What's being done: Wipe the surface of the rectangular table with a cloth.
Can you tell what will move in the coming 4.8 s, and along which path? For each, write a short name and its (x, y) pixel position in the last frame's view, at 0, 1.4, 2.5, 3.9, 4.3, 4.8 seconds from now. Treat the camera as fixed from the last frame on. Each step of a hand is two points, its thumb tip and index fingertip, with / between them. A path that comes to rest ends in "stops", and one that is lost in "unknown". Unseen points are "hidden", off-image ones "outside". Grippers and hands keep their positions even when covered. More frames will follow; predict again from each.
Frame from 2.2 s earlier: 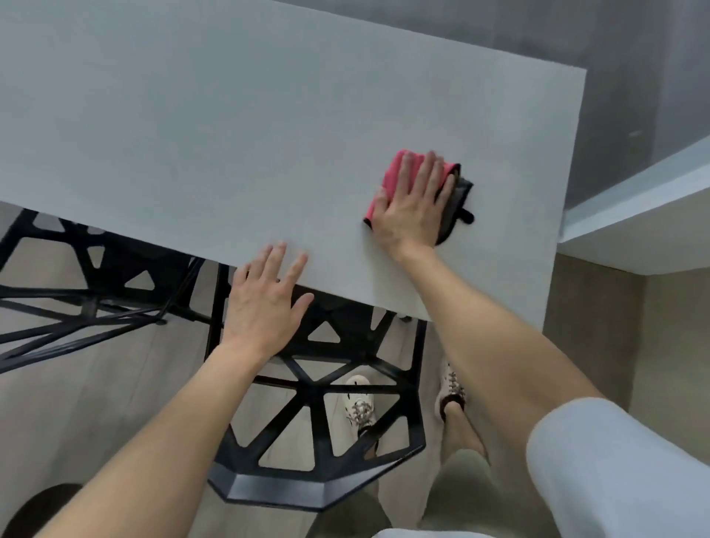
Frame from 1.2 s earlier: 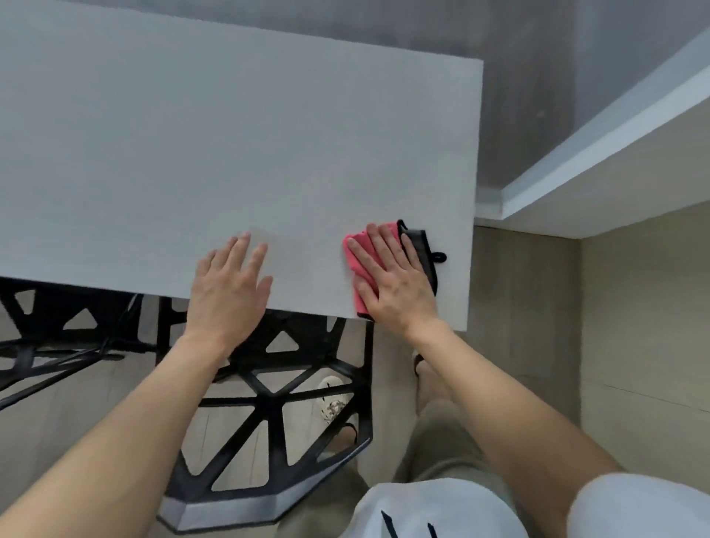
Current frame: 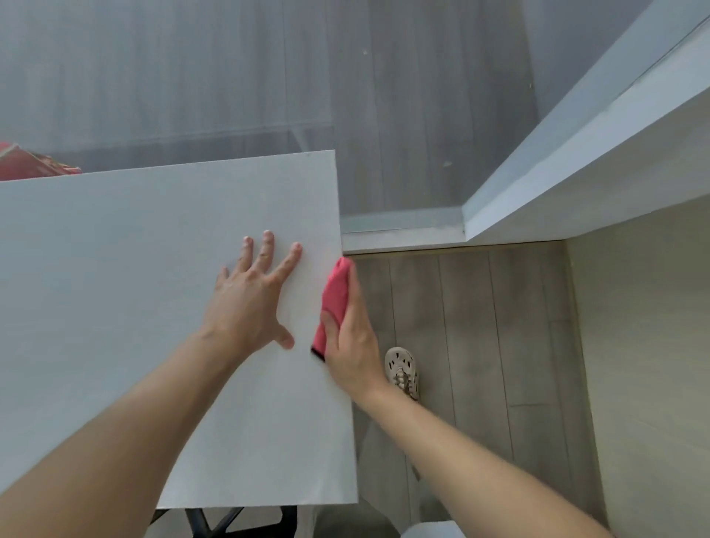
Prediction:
pink cloth with black trim: (334, 304) (340, 381) (346, 487) (363, 494) (280, 507) (277, 494)
left hand: (299, 345)/(297, 231) (286, 436)/(283, 378) (279, 441)/(278, 384) (188, 465)/(216, 435) (187, 470)/(215, 440) (187, 470)/(214, 441)
right hand: (325, 308)/(351, 262) (334, 381)/(349, 340) (343, 487)/(352, 450) (334, 497)/(372, 490) (251, 505)/(291, 498) (265, 496)/(307, 505)

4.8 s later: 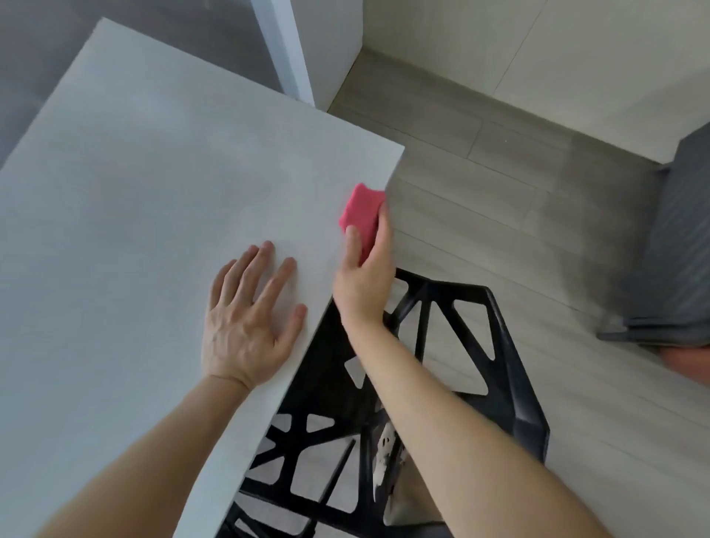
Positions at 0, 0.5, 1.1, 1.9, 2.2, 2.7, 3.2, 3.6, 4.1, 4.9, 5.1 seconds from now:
pink cloth with black trim: (362, 219) (355, 236) (362, 240) (290, 360) (290, 357) (269, 401) (227, 495) (314, 307) (295, 352) outside outside
left hand: (297, 297)/(285, 255) (283, 292)/(285, 256) (277, 288)/(286, 254) (193, 505)/(193, 458) (193, 505)/(192, 460) (192, 507)/(192, 457) (192, 503)/(192, 455) (189, 503)/(191, 458) (183, 503)/(190, 460) outside outside
right hand: (355, 223)/(386, 198) (355, 245)/(377, 216) (364, 244)/(372, 218) (270, 376)/(294, 336) (276, 372)/(297, 327) (250, 415)/(274, 372) (214, 508)/(231, 465) (299, 324)/(323, 285) (277, 364)/(300, 326) outside outside

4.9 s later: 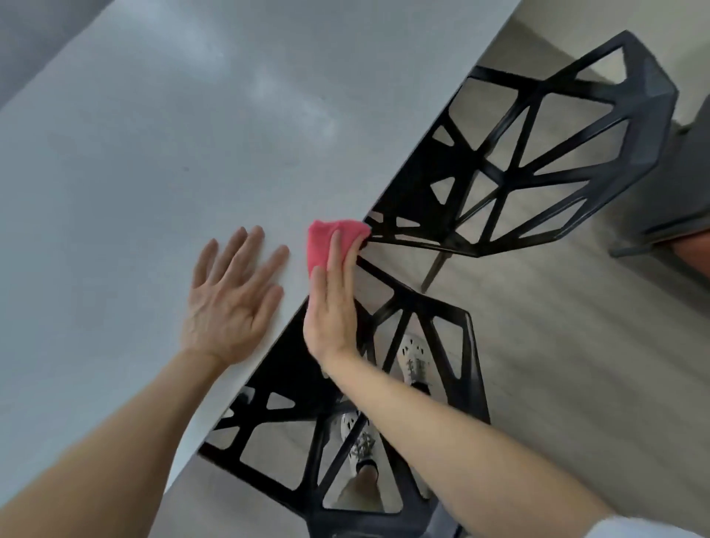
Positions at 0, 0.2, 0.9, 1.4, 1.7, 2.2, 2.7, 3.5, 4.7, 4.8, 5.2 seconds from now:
pink cloth with black trim: (335, 246) (377, 185) (355, 206) (336, 241) (382, 176) (353, 215) (309, 271) (179, 454) (156, 484) (207, 412) outside
left hand: (276, 281)/(281, 241) (274, 282)/(279, 242) (271, 282)/(277, 244) (268, 282)/(276, 245) (269, 281)/(281, 244) (261, 278)/(281, 242) (182, 401)/(198, 356) (176, 404)/(193, 359) (167, 403)/(192, 363) (168, 404)/(189, 364) outside
right hand: (317, 256)/(339, 218) (366, 187)/(388, 162) (344, 225)/(351, 191) (321, 250)/(338, 213) (374, 186)/(387, 152) (340, 225)/(356, 193) (298, 285)/(312, 249) (166, 466)/(177, 430) (145, 496)/(156, 457) (199, 423)/(210, 385) outside

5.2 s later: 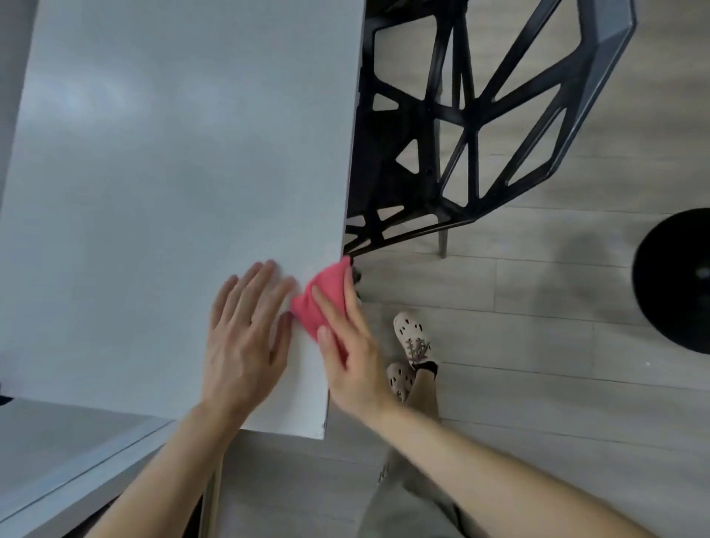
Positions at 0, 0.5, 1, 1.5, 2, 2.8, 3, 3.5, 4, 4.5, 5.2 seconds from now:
pink cloth with black trim: (323, 301) (319, 349) (316, 347) (317, 362) (315, 365) (319, 417) (377, 413) (344, 499) (69, 497) outside outside
left hand: (283, 306)/(283, 273) (278, 317)/(278, 282) (277, 317)/(277, 282) (276, 317)/(278, 280) (278, 318)/(279, 279) (276, 314)/(279, 280) (278, 315)/(280, 279) (239, 435)/(264, 408) (13, 500)/(33, 476) outside outside
right hand: (319, 318)/(311, 277) (314, 370)/(305, 334) (308, 366)/(301, 329) (310, 382)/(305, 345) (312, 379)/(308, 343) (328, 438)/(310, 406) (400, 426)/(367, 397) (339, 483)/(315, 453) (7, 459)/(41, 457) outside outside

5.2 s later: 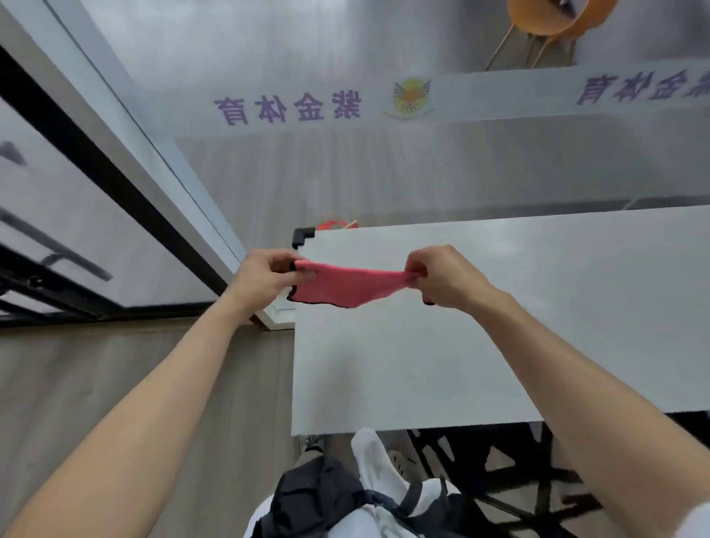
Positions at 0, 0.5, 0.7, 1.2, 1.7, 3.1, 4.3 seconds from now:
pink cloth with black trim: (353, 284) (251, 307) (281, 315) (265, 302) (297, 287) (305, 274) (302, 253)
left hand: (313, 275)/(315, 270) (239, 259)/(235, 265) (236, 269)/(244, 290) (268, 296)/(265, 292) (301, 293)/(300, 296) (311, 279)/(300, 276) (305, 259)/(296, 258)
right hand: (422, 278)/(414, 282) (291, 289)/(283, 286) (274, 279)/(260, 284) (261, 269)/(254, 266) (336, 289)/(338, 271) (338, 298)/(339, 271) (333, 296)/(336, 269)

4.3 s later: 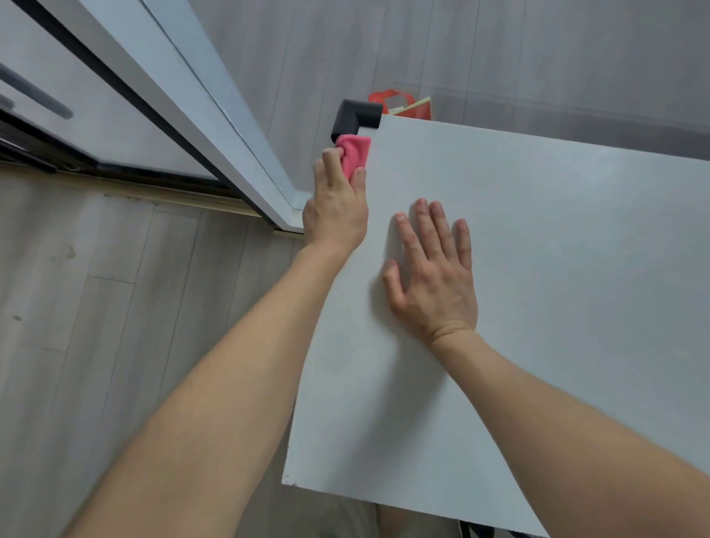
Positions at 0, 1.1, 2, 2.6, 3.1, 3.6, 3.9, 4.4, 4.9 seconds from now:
pink cloth with black trim: (352, 156) (343, 232) (329, 301) (313, 394) (310, 409) (311, 402) (330, 290) (348, 194) (346, 245)
left hand: (355, 169)/(339, 163) (354, 255)/(338, 222) (334, 324)/(322, 283) (317, 414)/(304, 369) (313, 429)/(298, 383) (316, 424)/(296, 377) (335, 316)/(316, 275) (352, 211)/(331, 176) (368, 281)/(364, 240)
right hand: (395, 257)/(411, 206) (396, 256)/(412, 208) (396, 257)/(411, 208) (391, 259)/(413, 210) (390, 259)/(413, 212) (390, 258)/(414, 211) (389, 257)/(414, 210) (390, 258)/(412, 210) (414, 248)/(420, 213)

